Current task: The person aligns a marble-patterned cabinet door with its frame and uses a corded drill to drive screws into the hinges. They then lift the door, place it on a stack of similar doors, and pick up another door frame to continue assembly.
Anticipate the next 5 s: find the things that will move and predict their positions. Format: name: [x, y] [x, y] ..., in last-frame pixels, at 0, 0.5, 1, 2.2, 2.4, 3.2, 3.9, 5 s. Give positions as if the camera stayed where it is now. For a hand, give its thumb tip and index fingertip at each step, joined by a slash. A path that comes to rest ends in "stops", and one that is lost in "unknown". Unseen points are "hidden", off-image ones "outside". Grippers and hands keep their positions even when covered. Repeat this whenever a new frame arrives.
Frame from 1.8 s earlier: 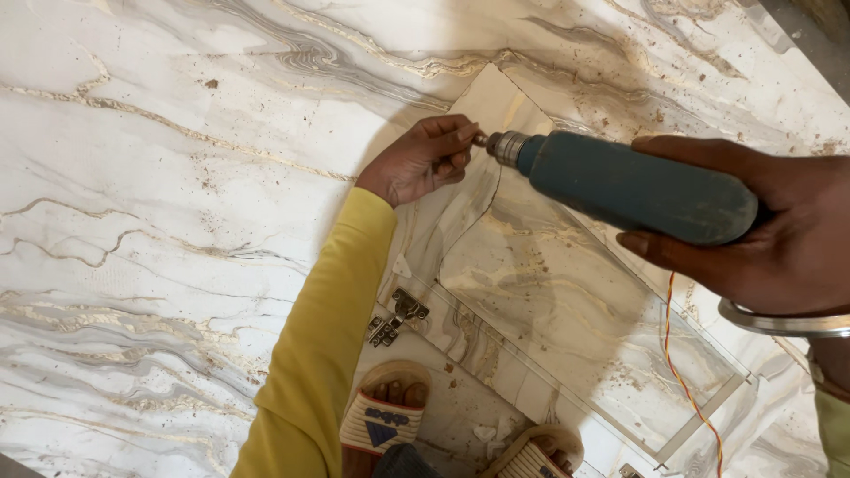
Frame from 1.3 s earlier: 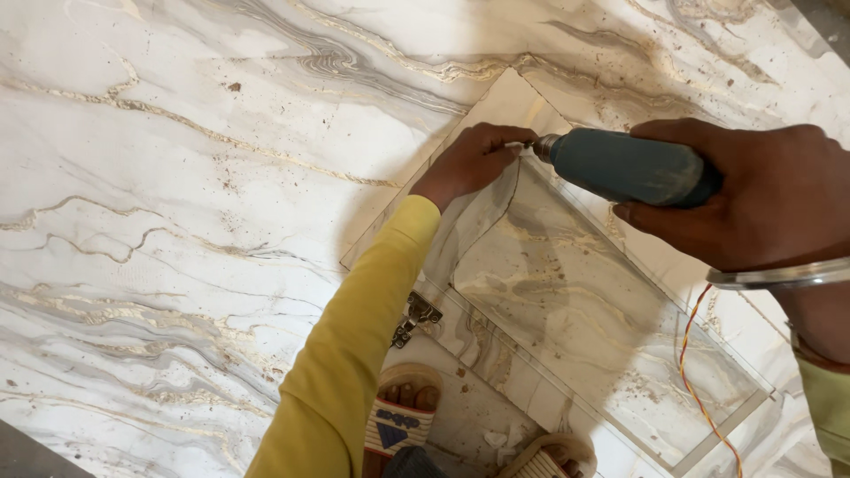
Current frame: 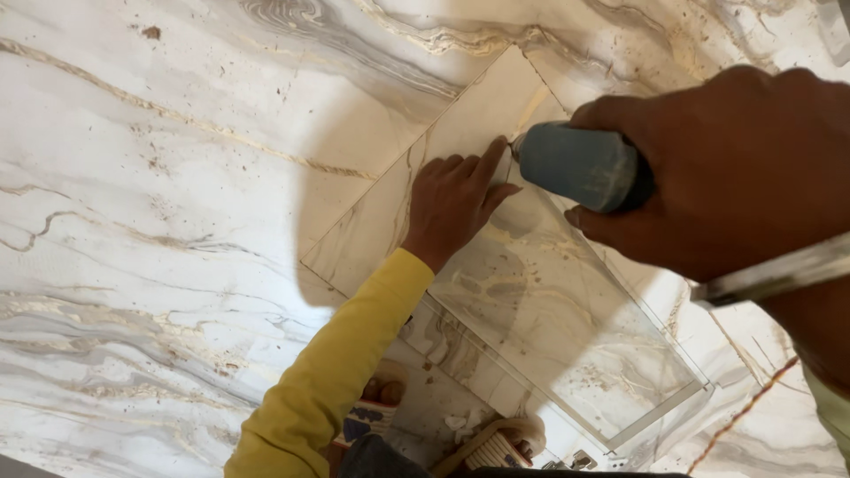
teal corded drill: [579, 165] [583, 162] [574, 158] [594, 437] [579, 451] [550, 466] [544, 431] [504, 384]
small dark screw: hidden hidden hidden hidden hidden [435, 312] [416, 295] [384, 313]
left hand: [516, 187]/[497, 139] [516, 184]/[493, 145] [519, 183]/[486, 169] [424, 275]/[443, 260] [421, 267]/[435, 281] [419, 307]/[439, 307] [399, 281]/[421, 294] [380, 287]/[380, 257]
right hand: [571, 209]/[580, 125] [605, 213]/[607, 129] [593, 205]/[604, 129] outside/[614, 407] outside/[603, 424] outside/[571, 433] outside/[570, 405] [508, 438]/[521, 353]

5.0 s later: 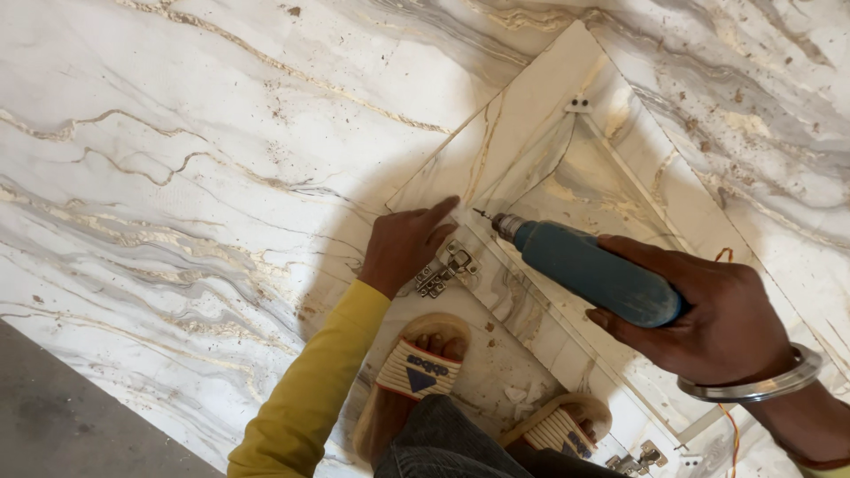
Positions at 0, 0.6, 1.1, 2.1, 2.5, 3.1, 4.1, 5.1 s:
teal corded drill: [592, 271] [592, 271] [562, 265] [498, 241] [508, 240] [506, 247] [489, 238] [580, 321]
small dark screw: [477, 211] [483, 212] [464, 214] [456, 211] [460, 208] [461, 209] hidden [458, 210]
left hand: [456, 229]/[457, 199] [461, 229]/[460, 209] [465, 225]/[459, 209] [463, 222]/[460, 212] [468, 220]/[462, 211] [470, 223]/[466, 211] [471, 224]/[471, 207] [451, 239]/[462, 245]
right hand: [599, 322]/[609, 240] [605, 322]/[610, 238] [570, 312]/[574, 228] [505, 278]/[490, 215] [531, 288]/[517, 207] [532, 297]/[522, 217] [516, 279]/[487, 214] [595, 376]/[584, 277]

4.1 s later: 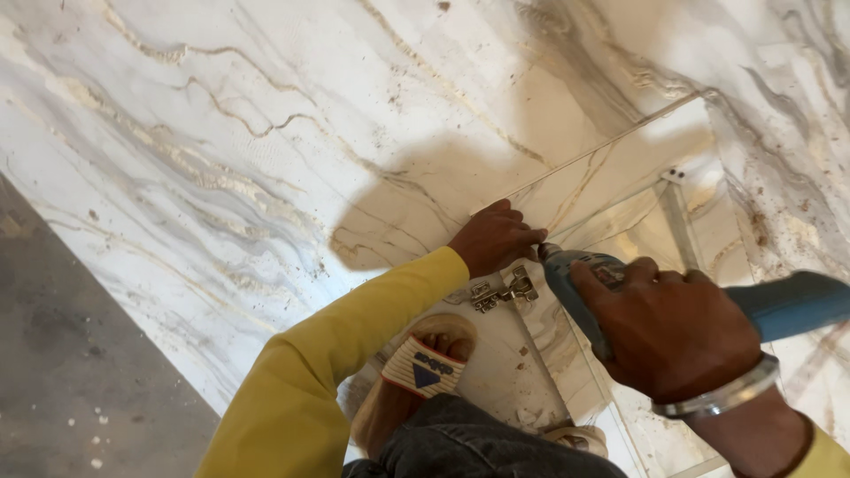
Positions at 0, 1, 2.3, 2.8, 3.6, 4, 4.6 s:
teal corded drill: [584, 289] [643, 384] [640, 367] [643, 366] [614, 326] [597, 319] [574, 307]
small dark screw: hidden [523, 282] [521, 262] [519, 258] [538, 254] stops
left hand: [537, 258]/[542, 242] [523, 269]/[528, 277] [520, 250]/[528, 261] [524, 243]/[528, 258] [523, 227]/[542, 258] [513, 226]/[535, 251] [446, 195]/[458, 188]
right hand: [607, 337]/[585, 265] [648, 437]/[655, 345] [647, 420]/[657, 327] [648, 421]/[660, 324] [624, 377]/[632, 303] [594, 361]/[605, 293] [584, 353]/[585, 291]

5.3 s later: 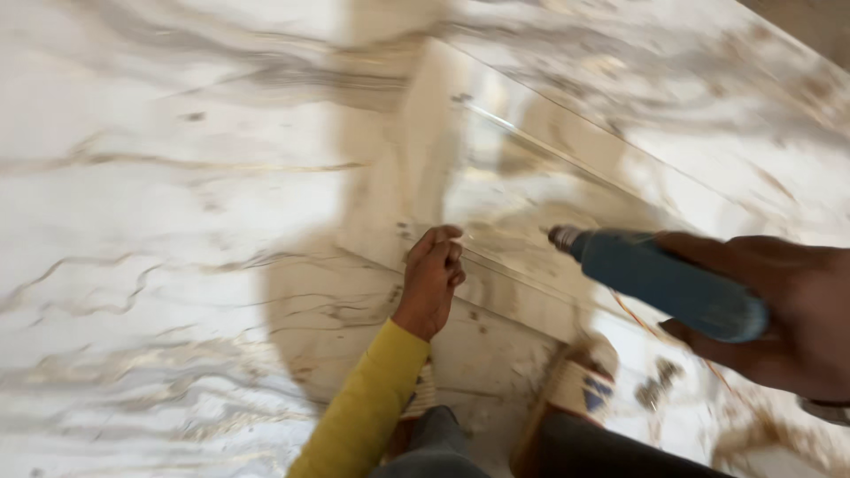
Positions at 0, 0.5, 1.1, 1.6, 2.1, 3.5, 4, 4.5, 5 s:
teal corded drill: [661, 280] [812, 475] [836, 466] [831, 413] outside [846, 347] [848, 315] outside [845, 279]
small dark screw: hidden hidden [660, 312] [677, 292] [748, 284] [735, 270] [738, 267] [752, 261] [748, 261]
left hand: [448, 238]/[460, 233] [665, 283]/[662, 286] [735, 300]/[723, 315] [746, 279]/[738, 293] [749, 281]/[771, 253] [732, 272]/[736, 259] [737, 273]/[740, 260] [746, 272]/[754, 258] [743, 272]/[752, 257]
right hand: [667, 326]/[657, 236] outside outside [816, 436]/outside outside [835, 365]/outside [843, 330]/outside outside outside

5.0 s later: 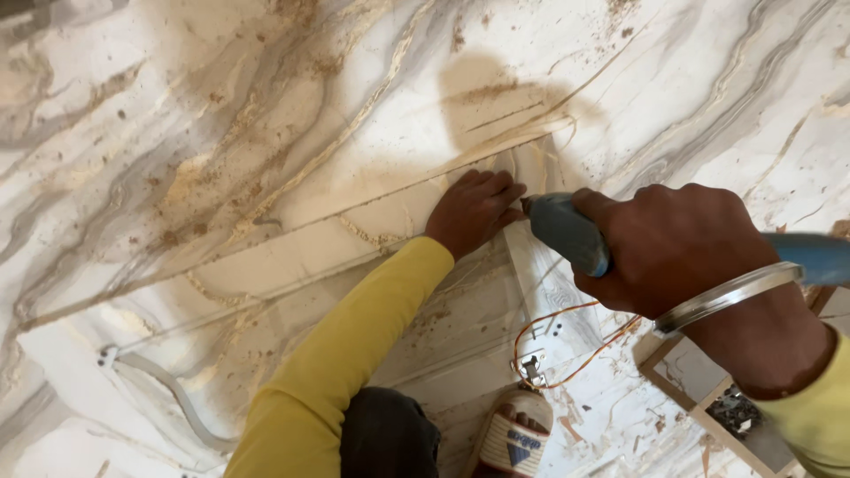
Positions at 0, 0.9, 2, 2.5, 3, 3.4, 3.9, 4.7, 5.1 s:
teal corded drill: [571, 231] [627, 251] [616, 238] [618, 236] [622, 241] [603, 218] [588, 205] [572, 194] [546, 178]
small dark screw: hidden hidden hidden [506, 167] [510, 173] [516, 192] [515, 195] hidden hidden
left hand: [522, 217]/[522, 190] [505, 184]/[507, 169] [522, 192]/[527, 196] [505, 170]/[516, 170] [509, 167]/[520, 175] [512, 178]/[521, 193] [508, 190]/[525, 203] [583, 178]/[597, 137] [557, 154]/[562, 149]
right hand: [588, 267]/[592, 203] [649, 322]/[682, 255] [641, 327]/[682, 264] [644, 321]/[679, 256] [649, 321]/[685, 256] [631, 293]/[663, 233] [611, 278]/[632, 215] [598, 258]/[629, 222] [592, 247]/[623, 224]

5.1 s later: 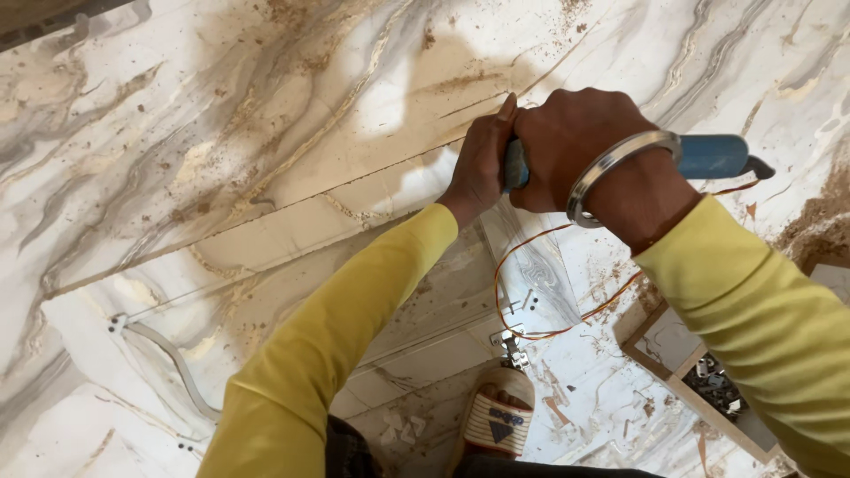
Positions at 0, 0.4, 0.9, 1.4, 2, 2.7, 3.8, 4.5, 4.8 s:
teal corded drill: [521, 163] [549, 174] [673, 338] [624, 365] [650, 356] [681, 345] stops
marble-patterned cabinet door with glass pane: [339, 295] [339, 295] [339, 295] [339, 295] [336, 299] [333, 301] [286, 349] [272, 409] outside
left hand: [505, 117]/[516, 120] [495, 118]/[525, 149] [275, 181]/[289, 212] [140, 382]/[143, 373] [144, 397]/[114, 411] [91, 409]/[95, 417] outside/[558, 465] outside outside
right hand: [537, 195]/[562, 172] [560, 218]/[557, 168] [679, 372]/[689, 364] [626, 392]/[622, 388] [521, 235]/[559, 218] [529, 196]/[537, 207] [557, 300]/[616, 290] [545, 390]/[612, 360] outside

